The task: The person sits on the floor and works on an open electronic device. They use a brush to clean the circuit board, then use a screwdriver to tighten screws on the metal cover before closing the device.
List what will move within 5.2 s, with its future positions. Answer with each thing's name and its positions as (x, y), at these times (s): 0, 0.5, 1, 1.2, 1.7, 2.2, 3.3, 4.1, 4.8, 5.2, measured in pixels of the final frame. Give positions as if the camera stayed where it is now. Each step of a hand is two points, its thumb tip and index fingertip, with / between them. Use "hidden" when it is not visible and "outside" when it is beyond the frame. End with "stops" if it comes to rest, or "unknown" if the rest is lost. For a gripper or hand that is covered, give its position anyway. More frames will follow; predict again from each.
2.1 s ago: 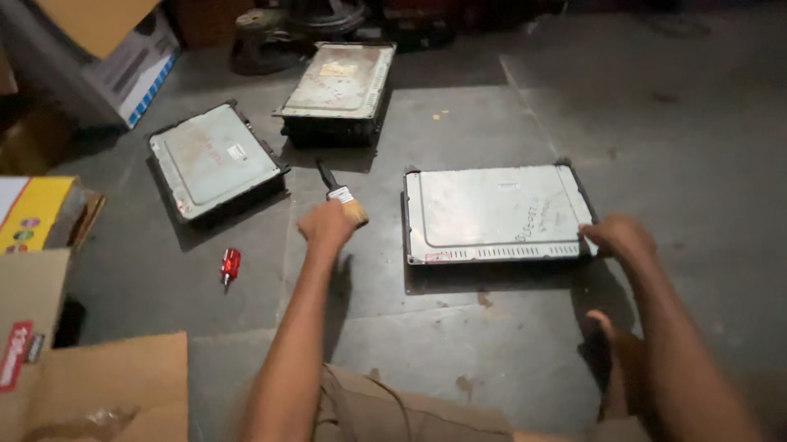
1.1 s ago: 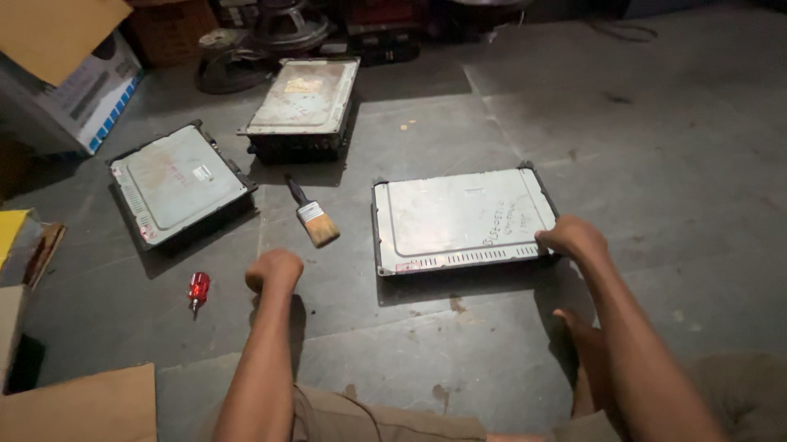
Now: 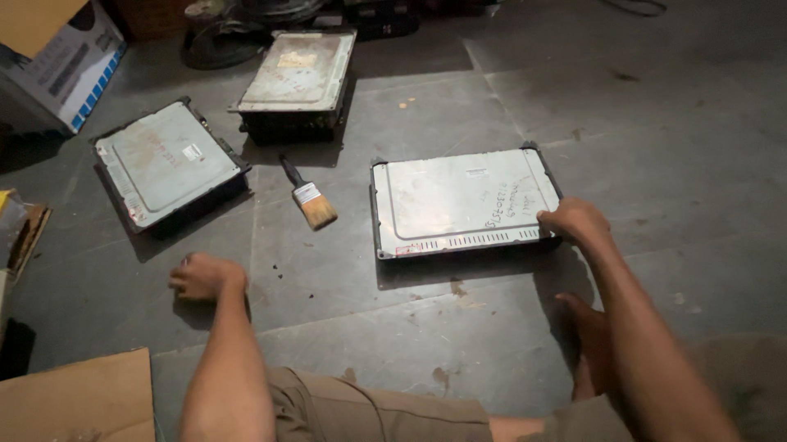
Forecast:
stubby red screwdriver: (261, 254) (346, 229) (451, 198) (458, 193) (469, 185) (469, 182) (486, 175) (573, 201) (559, 208) (571, 213)
left hand: (197, 265)/(189, 265) (314, 178)/(310, 173) (454, 212)/(450, 202) (445, 200)/(436, 195) (441, 208)/(443, 206) (437, 205)/(439, 202) (433, 217)/(425, 206) (420, 221)/(411, 223) stops
right hand: (541, 217)/(560, 224) (526, 186)/(547, 174) (453, 193)/(441, 191) (468, 177)/(454, 177) (466, 184)/(468, 168) (463, 184)/(467, 165) (477, 186)/(482, 164) (562, 210)/(572, 188) (546, 218)/(560, 203) (550, 218)/(557, 205)

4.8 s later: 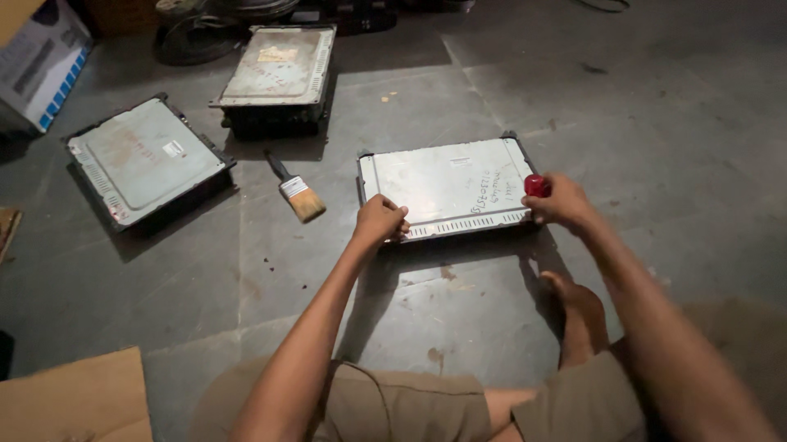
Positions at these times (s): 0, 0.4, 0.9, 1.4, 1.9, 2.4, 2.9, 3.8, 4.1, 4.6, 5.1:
stubby red screwdriver: (536, 188) (544, 192) hidden hidden hidden hidden (532, 201) (530, 203) hidden hidden hidden
left hand: (405, 209)/(396, 211) (402, 209)/(394, 213) (399, 208)/(393, 213) (398, 207)/(394, 211) (398, 207)/(393, 211) (397, 206)/(392, 212) (432, 244)/(411, 226) stops
right hand: (525, 202)/(537, 188) (528, 202)/(534, 190) (538, 202)/(542, 185) (527, 201)/(537, 190) (527, 202)/(534, 189) (517, 212)/(521, 194) (521, 202)/(532, 200) (521, 200)/(529, 188) (526, 198)/(535, 184) (529, 200)/(534, 185) (522, 203)/(524, 199)

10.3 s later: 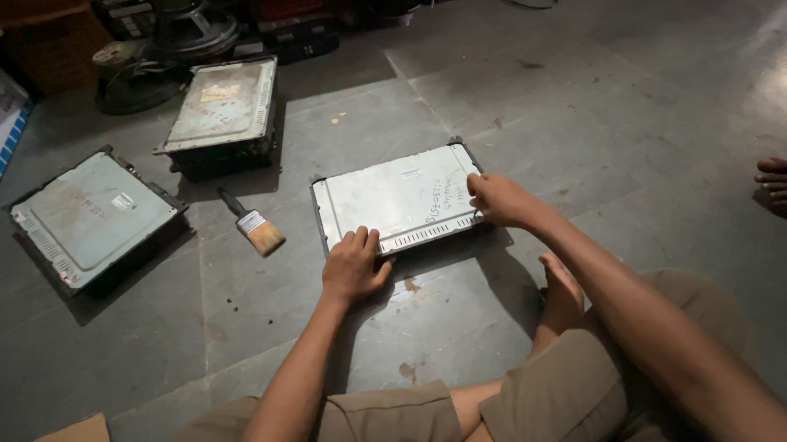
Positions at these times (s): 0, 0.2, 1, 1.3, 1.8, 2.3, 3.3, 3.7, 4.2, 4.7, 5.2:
stubby red screwdriver: hidden hidden (456, 208) (400, 228) (333, 244) (353, 238) (358, 239) (347, 240) (349, 237) (357, 238) (348, 238)
left hand: (388, 262)/(372, 241) (390, 263)/(373, 239) (409, 248)/(405, 238) (395, 241)/(388, 221) (329, 262)/(328, 238) (351, 247)/(343, 230) (352, 246)/(351, 228) (351, 248)/(352, 230) (349, 253)/(353, 235) (356, 254)/(359, 232) (352, 257)/(357, 242)
right hand: (474, 205)/(476, 195) (474, 208)/(475, 198) (454, 216)/(450, 199) (401, 235)/(388, 217) (335, 241)/(324, 226) (349, 233)/(345, 221) (358, 236)/(349, 223) (347, 248)/(342, 228) (343, 244)/(347, 229) (350, 248)/(361, 234) (346, 249)/(353, 235)

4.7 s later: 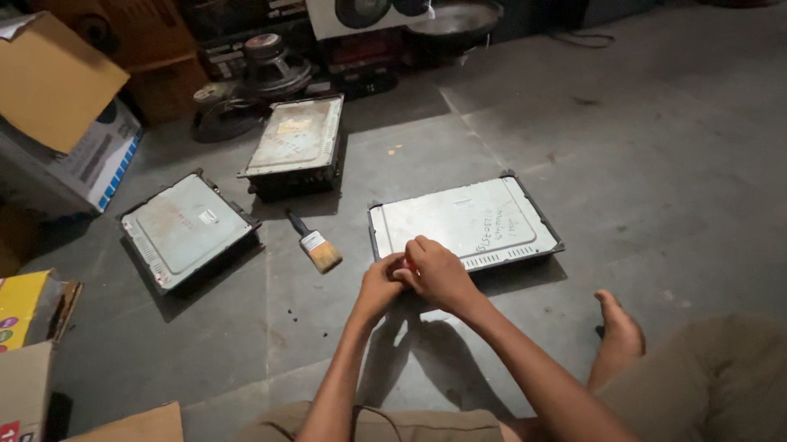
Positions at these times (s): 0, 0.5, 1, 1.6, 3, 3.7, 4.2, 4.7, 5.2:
right hand: (401, 273)/(411, 260) (398, 274)/(405, 261) (394, 274)/(406, 257) (402, 279)/(398, 266) (405, 277)/(403, 257) (401, 275)/(402, 254) (403, 264)/(404, 251) (399, 270)/(416, 260) (403, 274)/(398, 251)

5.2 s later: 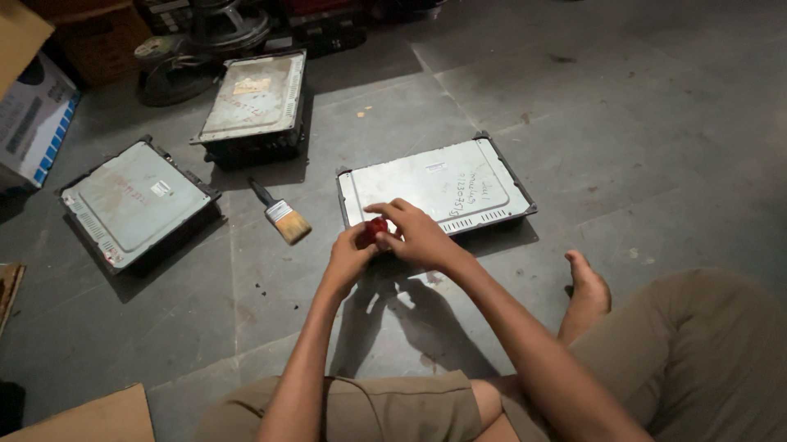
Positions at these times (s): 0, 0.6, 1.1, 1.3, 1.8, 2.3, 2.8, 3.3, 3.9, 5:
right hand: (377, 240)/(371, 217) (374, 232)/(386, 222) (384, 229)/(385, 216) (381, 230)/(388, 216) (377, 236)/(385, 216) (372, 240)/(377, 221) (373, 240)/(387, 222) (383, 239)/(377, 215) (378, 228)/(390, 217) (384, 233)/(380, 214)

